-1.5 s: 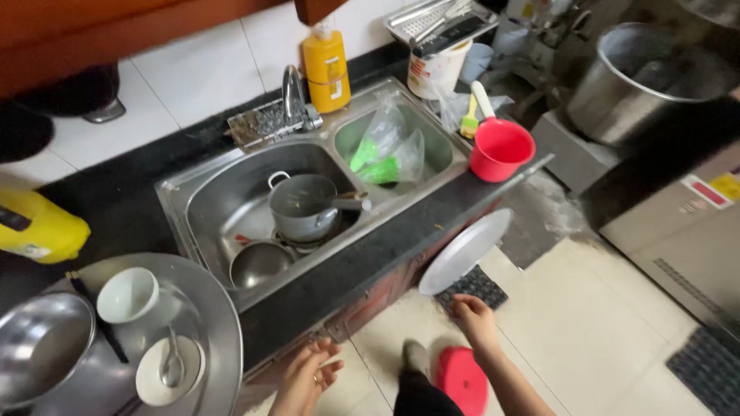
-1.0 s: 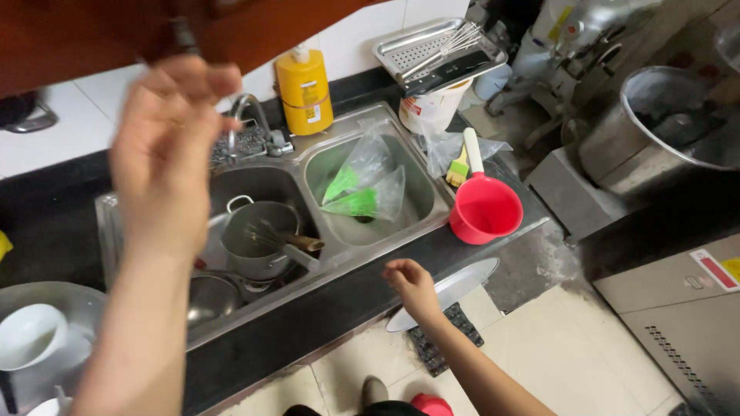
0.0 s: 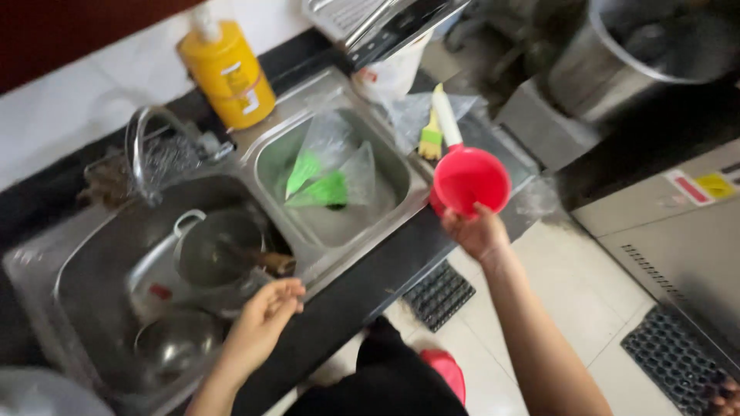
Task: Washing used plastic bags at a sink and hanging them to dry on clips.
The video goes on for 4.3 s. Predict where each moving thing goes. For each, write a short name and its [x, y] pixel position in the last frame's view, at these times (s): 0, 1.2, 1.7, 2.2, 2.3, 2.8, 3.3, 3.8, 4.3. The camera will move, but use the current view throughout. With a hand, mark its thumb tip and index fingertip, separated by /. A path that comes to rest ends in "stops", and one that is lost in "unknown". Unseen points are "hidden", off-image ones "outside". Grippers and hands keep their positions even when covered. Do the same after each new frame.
curved chrome faucet spout: [139, 125] [139, 125] [139, 125] [139, 125] [139, 125] [137, 128] [192, 115] stops
metal pot with loop handles: [220, 248] [220, 248] [221, 251] [211, 244] [209, 239] [207, 222] stops
left hand: [292, 293]/[299, 280] [233, 351]/[233, 344] [218, 411]/[236, 406] [151, 392]/[158, 377] [137, 375]/[141, 361] [113, 187]/[127, 179] [166, 184]/[165, 195] [259, 152]/[259, 142] [271, 146]/[274, 156]
right hand: [478, 200]/[457, 200] [262, 228]/[260, 248] [240, 245]/[246, 269] [228, 236]/[242, 259] [226, 231]/[233, 254] [156, 144]/[136, 170] [242, 96]/[237, 120] [232, 152]/[231, 142] [356, 174]/[388, 170]

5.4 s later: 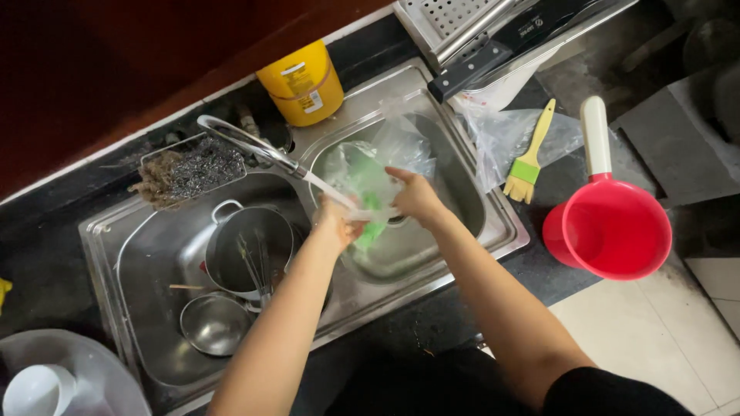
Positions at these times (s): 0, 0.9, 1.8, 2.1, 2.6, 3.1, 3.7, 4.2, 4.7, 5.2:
clear plastic piping bag with green residue: [364, 194] [359, 217] [355, 213] [371, 225] [367, 203] [374, 209] [362, 195] [341, 204] [358, 234] [359, 219]
left hand: [330, 191]/[357, 200] [337, 188]/[357, 184] [371, 213]/[371, 185] [350, 187]/[375, 187] [367, 178]/[387, 184] [364, 193]/[378, 193] [349, 195]/[356, 185] [333, 197]/[346, 193] [326, 197]/[358, 187] [334, 196]/[363, 183]
right hand: [399, 198]/[388, 172] [343, 200]/[353, 198] [343, 188]/[361, 165] [349, 192]/[365, 176] [369, 181]/[385, 170] [388, 175]/[399, 166] [381, 229]/[376, 199] [354, 223]/[349, 189] [328, 204]/[352, 191] [345, 189]/[362, 174]

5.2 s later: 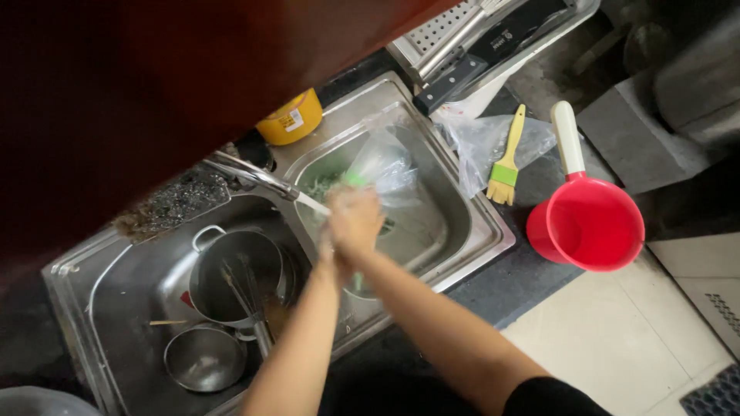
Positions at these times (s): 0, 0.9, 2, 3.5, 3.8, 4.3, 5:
clear plastic piping bag with green residue: [347, 231] [316, 211] [301, 235] [312, 241] [320, 243] [343, 226] [309, 243]
left hand: [324, 210]/[351, 195] [307, 210]/[312, 196] [294, 234]/[299, 213] [294, 254]/[292, 232] [285, 253]/[296, 238] [316, 250]/[350, 228] [351, 223]/[356, 204]
right hand: [334, 203]/[349, 186] [364, 194]/[351, 193] [331, 198]/[332, 183] [370, 221]/[372, 220] [379, 239]/[371, 217] [340, 264]/[348, 228] [348, 238]/[339, 215]

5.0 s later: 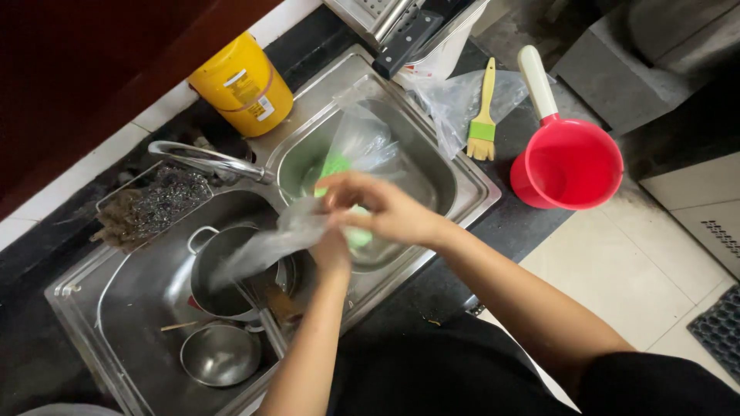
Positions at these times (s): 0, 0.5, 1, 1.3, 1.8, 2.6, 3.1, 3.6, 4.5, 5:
clear plastic piping bag with green residue: [303, 231] [292, 231] [300, 227] [311, 216] [304, 231] [312, 217] [305, 208] [317, 220] [323, 236] [339, 222]
left hand: [342, 206]/[345, 187] [241, 225]/[262, 228] [291, 225]/[304, 211] [297, 207]/[316, 197] [309, 211]/[324, 204] [308, 210]/[318, 199] [297, 203]/[305, 192] [299, 205]/[315, 193] [280, 232]/[300, 226] [323, 210]/[330, 202]
right hand: [339, 220]/[327, 199] [351, 223]/[348, 226] [316, 251]/[313, 222] [320, 225]/[307, 213] [314, 245]/[316, 231] [317, 243]/[322, 227] [314, 229]/[307, 213] [336, 246]/[343, 236] [366, 201]/[358, 205] [377, 171]/[381, 179]

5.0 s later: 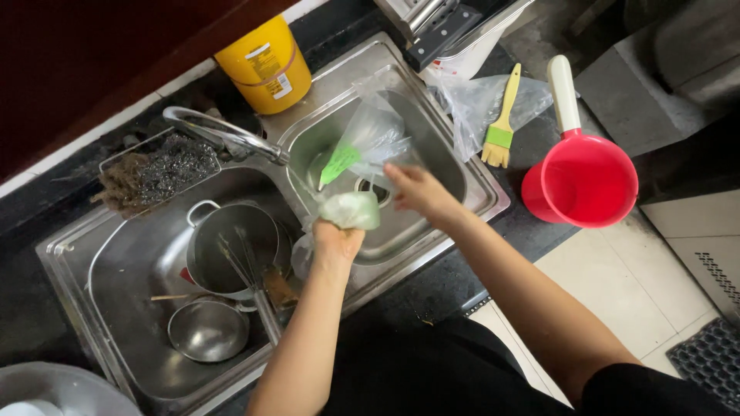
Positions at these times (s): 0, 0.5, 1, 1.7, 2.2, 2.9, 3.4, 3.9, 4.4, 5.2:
clear plastic piping bag with green residue: [345, 213] [350, 216] [350, 218] [359, 187] [383, 182] [370, 182] [313, 157] [327, 160] [322, 148] [344, 154]
left hand: [329, 198]/[337, 191] [328, 199]/[337, 200] [327, 193]/[335, 200] [333, 190]/[354, 183] [341, 192]/[355, 191] [314, 153]/[303, 122] [269, 154]/[260, 137] [256, 147]/[261, 147] stops
right hand: [391, 166]/[393, 174] [374, 186]/[367, 192] [387, 184]/[377, 204] [411, 139]/[399, 143] [431, 119]/[414, 125] [416, 217]/[419, 197] [337, 199]/[331, 182] [321, 212]/[315, 195] [309, 205]/[308, 184] [321, 206]/[319, 191]

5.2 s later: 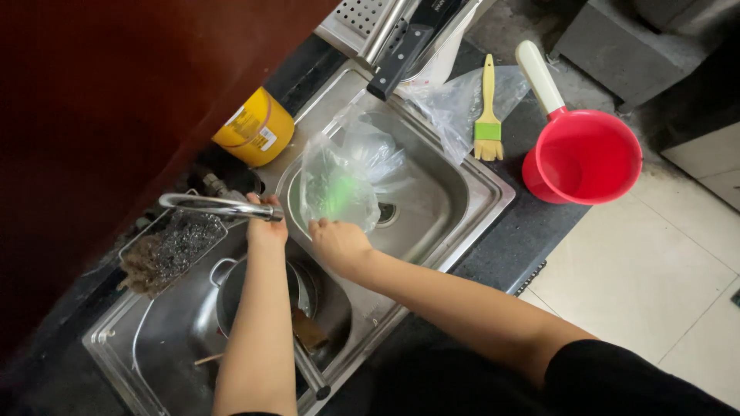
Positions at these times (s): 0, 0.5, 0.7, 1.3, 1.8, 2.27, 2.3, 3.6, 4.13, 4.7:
clear plastic piping bag with green residue: [335, 187] [338, 185] [343, 186] [350, 176] [358, 182] [348, 205] [352, 202] [335, 204] [316, 203] [308, 213]
left hand: [250, 194]/[260, 195] [271, 191]/[280, 194] [325, 206]/[324, 204] [333, 211]/[325, 211] [311, 212]/[320, 219] [289, 226]/[290, 234] [297, 227]/[294, 227] [310, 239]/[310, 239] [321, 239]/[313, 240] [327, 233]/[327, 234]
right hand: [325, 243]/[319, 228] [326, 239]/[325, 232] [325, 240]/[323, 234] [349, 236]/[341, 232] [340, 237]/[341, 235] [357, 230]/[355, 225] [357, 229]/[353, 226] [358, 196]/[353, 194] [344, 221]/[342, 219] [343, 224]/[343, 219]

